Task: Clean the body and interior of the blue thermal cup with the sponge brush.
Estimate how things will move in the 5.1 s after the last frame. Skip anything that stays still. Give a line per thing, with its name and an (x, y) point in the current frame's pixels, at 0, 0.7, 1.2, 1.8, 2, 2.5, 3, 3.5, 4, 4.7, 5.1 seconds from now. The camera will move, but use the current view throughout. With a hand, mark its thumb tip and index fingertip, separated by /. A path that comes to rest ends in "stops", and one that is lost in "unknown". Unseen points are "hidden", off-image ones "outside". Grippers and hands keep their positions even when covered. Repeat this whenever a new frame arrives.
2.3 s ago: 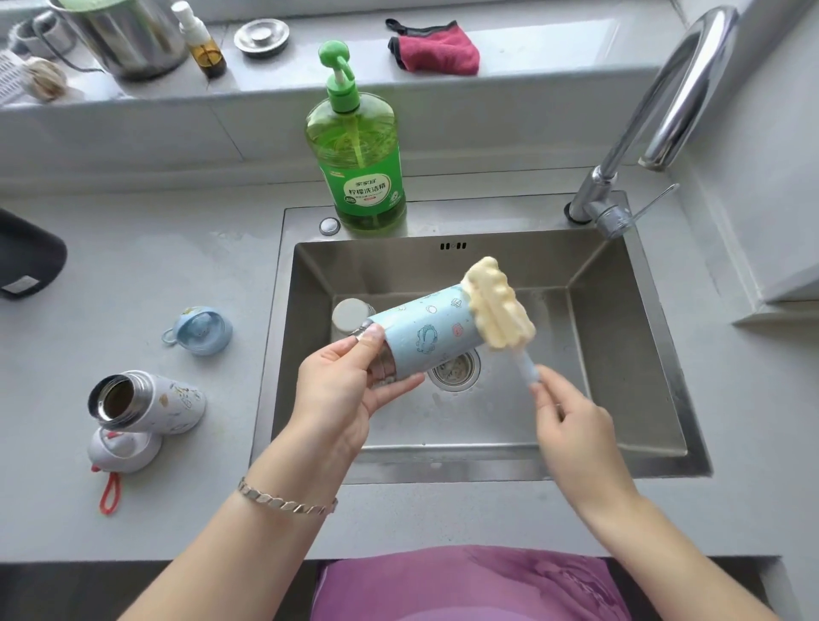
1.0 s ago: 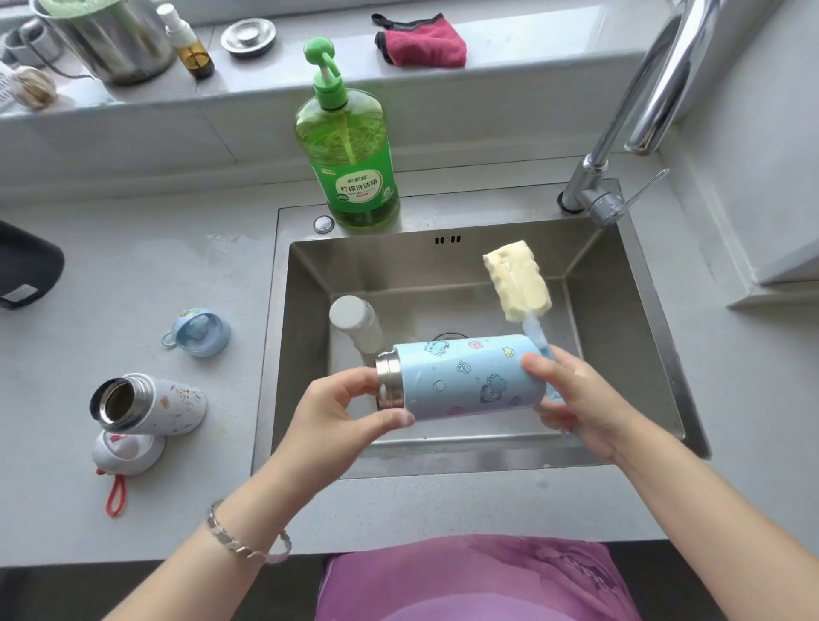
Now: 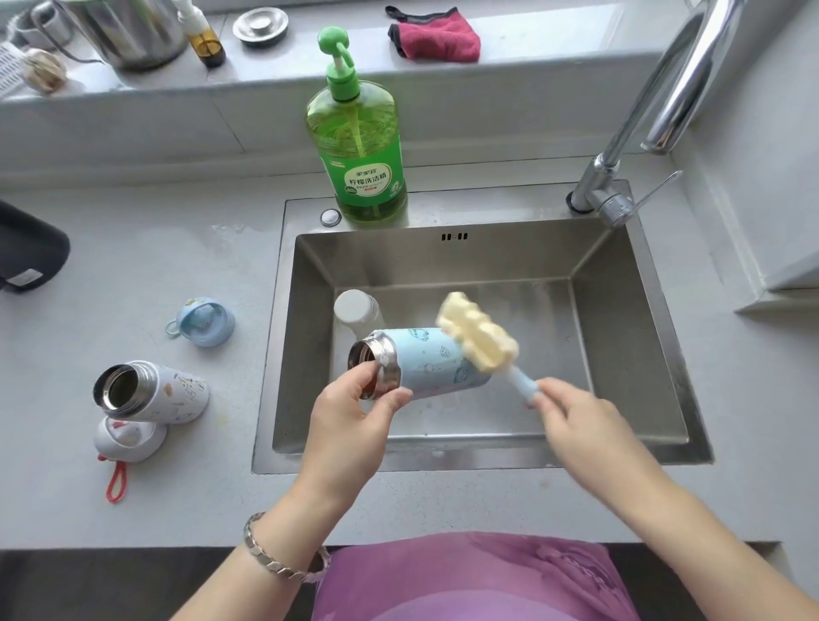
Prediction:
blue thermal cup: (422, 361) (439, 351) (425, 328) (437, 312) (437, 311) (450, 384) (458, 363) (419, 361) (425, 367) (441, 376) (449, 382)
sponge brush with blue handle: (496, 355) (448, 375) (461, 366) (474, 374) (455, 381) (521, 318) (526, 317) (467, 364) (500, 349) (520, 324) (521, 316)
left hand: (409, 387)/(413, 384) (388, 352)/(398, 348) (386, 331)/(391, 336) (388, 321)/(390, 333) (391, 317)/(393, 333) (391, 347)/(401, 363) (421, 386)/(416, 357) (400, 378)/(396, 355) (403, 385)/(401, 362) (388, 395)/(395, 375) (418, 413)/(382, 344)
right hand: (530, 394)/(519, 407) (493, 412)/(479, 416) (495, 407)/(484, 402) (516, 412)/(499, 408) (496, 417)/(484, 412) (498, 424)/(498, 362) (533, 337)/(509, 354) (498, 416)/(474, 411) (519, 397)/(495, 383) (486, 391)/(491, 360) (473, 400)/(486, 359)

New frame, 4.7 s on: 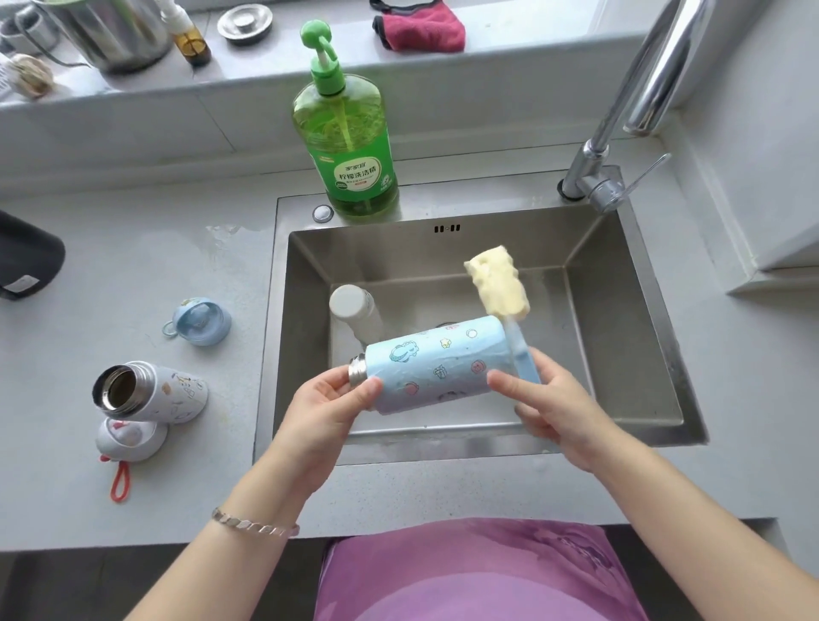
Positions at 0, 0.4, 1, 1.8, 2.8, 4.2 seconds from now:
blue thermal cup: (433, 365) (441, 371) (409, 348) (417, 355) (392, 356) (452, 346)
sponge brush with blue handle: (509, 311) (510, 303) (482, 335) (473, 333) (493, 333) (504, 315)
left hand: (381, 385)/(388, 366) (412, 402)/(375, 336) (420, 397)/(395, 333) (422, 395)/(397, 327) (401, 406)/(376, 338) (403, 354)/(406, 282)
right hand: (477, 377)/(482, 348) (464, 388)/(477, 347) (514, 382)/(492, 352) (509, 387)/(488, 354) (531, 367)/(514, 331) (462, 413)/(473, 378)

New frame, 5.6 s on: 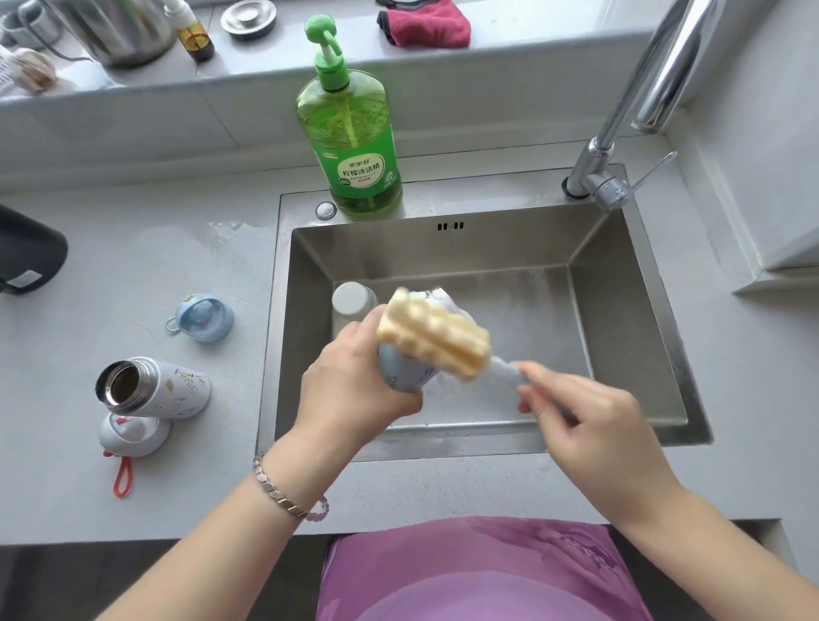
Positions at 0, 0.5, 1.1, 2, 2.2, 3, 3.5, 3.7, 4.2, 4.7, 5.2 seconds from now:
blue thermal cup: (404, 364) (382, 365) (375, 365) (375, 333) (384, 333) (389, 386) (369, 382) (379, 395) (386, 406) (405, 403) (410, 407)
sponge brush with blue handle: (468, 355) (484, 341) (479, 351) (474, 335) (472, 334) (490, 358) (483, 386) (476, 372) (478, 360) (454, 391) (456, 402)
left hand: (416, 387)/(402, 317) (372, 389)/(375, 317) (373, 395)/(369, 321) (414, 353)/(363, 284) (425, 358)/(384, 289) (389, 422)/(401, 340) (377, 420)/(384, 341) (382, 436)/(392, 353) (392, 449)/(394, 368) (430, 434)/(412, 360) (446, 430)/(413, 356)
right hand: (526, 391)/(506, 371) (534, 369)/(522, 350) (532, 376)/(519, 357) (510, 371)/(505, 352) (511, 368)/(504, 347) (531, 364)/(532, 366) (519, 372)/(520, 378) (507, 361)/(503, 368) (536, 348)/(518, 317) (467, 354)/(467, 370) (482, 333)/(460, 382)

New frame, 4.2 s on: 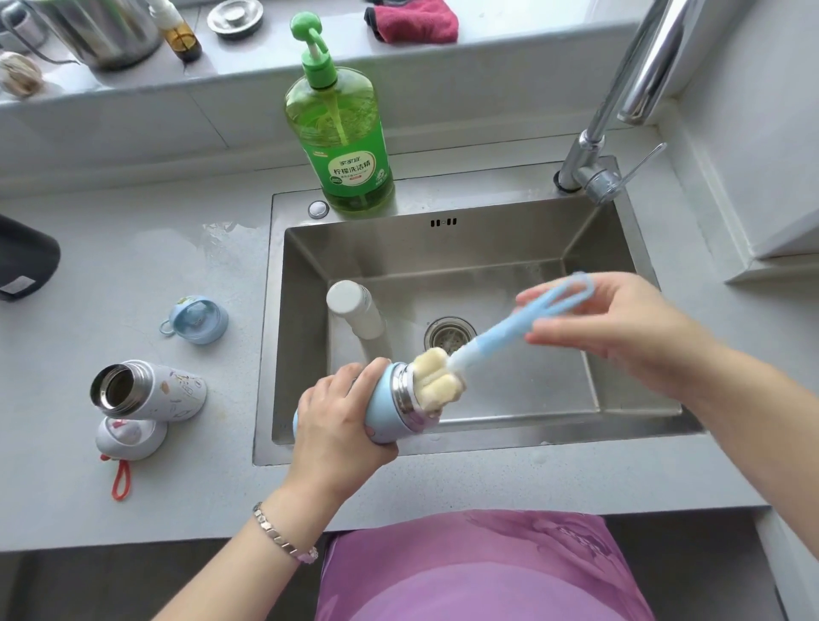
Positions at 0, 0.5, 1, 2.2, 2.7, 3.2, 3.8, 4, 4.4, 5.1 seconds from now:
blue thermal cup: (380, 403) (398, 399) (403, 404) (398, 408) (391, 397) (380, 405) (386, 399) (399, 406) (386, 403) (374, 392)
sponge brush with blue handle: (468, 355) (444, 386) (446, 397) (457, 380) (449, 366) (443, 367) (440, 366) (440, 372) (438, 361) (438, 393)
left hand: (387, 445)/(388, 365) (424, 429)/(404, 357) (439, 425)/(406, 352) (433, 437)/(407, 361) (423, 428)/(401, 353) (418, 430)/(387, 358) (424, 428)/(402, 352) (431, 443)/(425, 361) (410, 436)/(399, 359) (379, 431)/(381, 356)
right hand: (526, 341)/(507, 311) (457, 349)/(457, 365) (470, 327)/(451, 377) (488, 334)/(478, 365) (514, 307)/(497, 334) (521, 306)/(499, 332) (483, 315)/(471, 342) (444, 340)/(441, 363) (474, 305)/(468, 331) (492, 372)/(484, 391)

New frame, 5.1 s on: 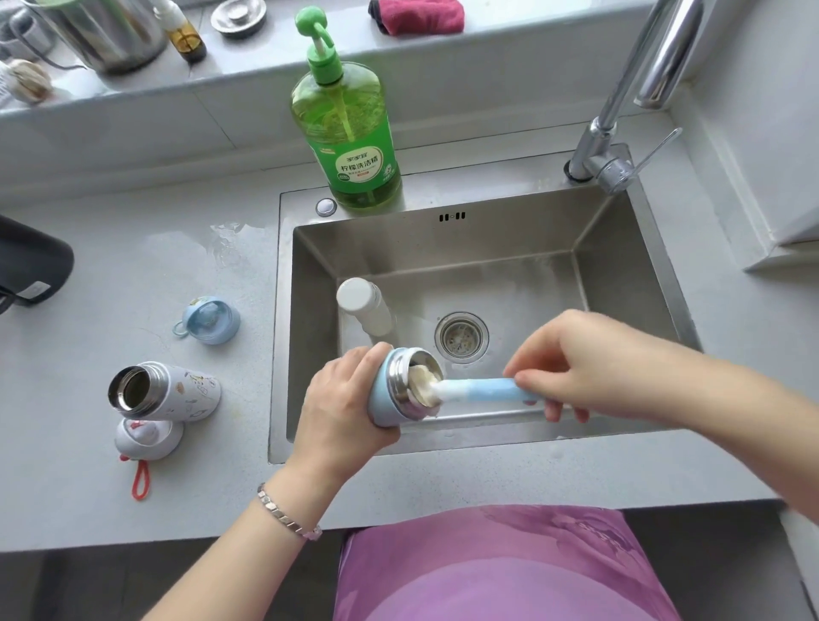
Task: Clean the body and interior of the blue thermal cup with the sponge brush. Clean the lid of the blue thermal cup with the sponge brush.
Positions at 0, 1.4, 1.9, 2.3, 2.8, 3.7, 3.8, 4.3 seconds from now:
blue thermal cup: (389, 389) (379, 397) (357, 363) (365, 363) (372, 375) stops
sponge brush with blue handle: (454, 389) (434, 362) (475, 300) (469, 315) (430, 297) (400, 288) (407, 278) (425, 322)
blue cup lid with loop strap: (211, 320) (211, 320) (211, 320) (211, 320) (211, 320) (222, 309) (244, 297) (360, 324)
left hand: (393, 428)/(394, 352) (391, 433)/(383, 356) (381, 385)/(349, 329) (376, 365)/(358, 326) (375, 367)/(358, 337) (244, 310)/(197, 305) (263, 300)/(219, 289) (405, 339)/(363, 297)
right hand: (509, 367)/(501, 386) (459, 347)/(477, 372) (539, 302)/(545, 323) (517, 330)/(522, 351) (464, 310)/(464, 326) (447, 311)/(440, 325) (454, 309)/(443, 317) (480, 358)/(444, 321)

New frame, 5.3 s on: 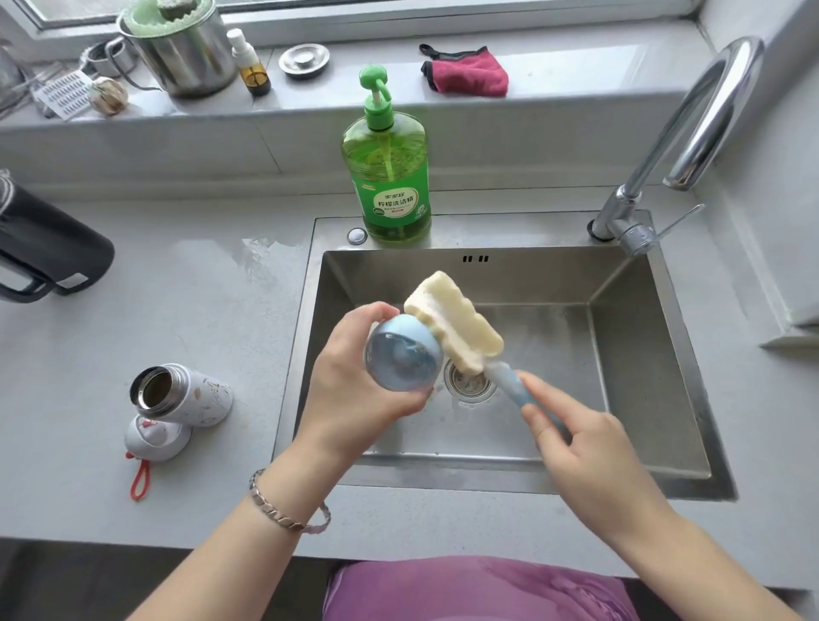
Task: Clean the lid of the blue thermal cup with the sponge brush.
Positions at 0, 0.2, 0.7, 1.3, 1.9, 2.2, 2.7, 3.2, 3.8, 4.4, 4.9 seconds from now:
sponge brush with blue handle: (477, 352) (478, 350) (476, 363) (495, 365) (484, 368) (472, 374) (469, 349) (495, 350) (479, 367) (490, 378) (458, 386)
blue cup lid with loop strap: (403, 353) (405, 352) (402, 363) (394, 376) (383, 352) (392, 362) (405, 345) (390, 338) (413, 356) (403, 357) (393, 359)
left hand: (438, 389)/(408, 317) (436, 385)/(403, 312) (401, 399)/(393, 303) (410, 388)/(391, 333) (380, 328)/(393, 326) (381, 331)/(405, 334) (406, 335)/(414, 322) (433, 377)/(382, 293) (454, 394)/(413, 306) (431, 420)/(399, 320) (435, 401)/(401, 306)
right hand: (518, 414)/(496, 373) (520, 408)/(495, 372) (523, 413)/(498, 382) (537, 415)/(521, 383) (522, 417)/(507, 383) (514, 428)/(500, 390) (490, 418)/(478, 376) (524, 404)/(514, 374) (513, 428)/(498, 397) (532, 435)/(512, 410) (507, 422)/(494, 410)

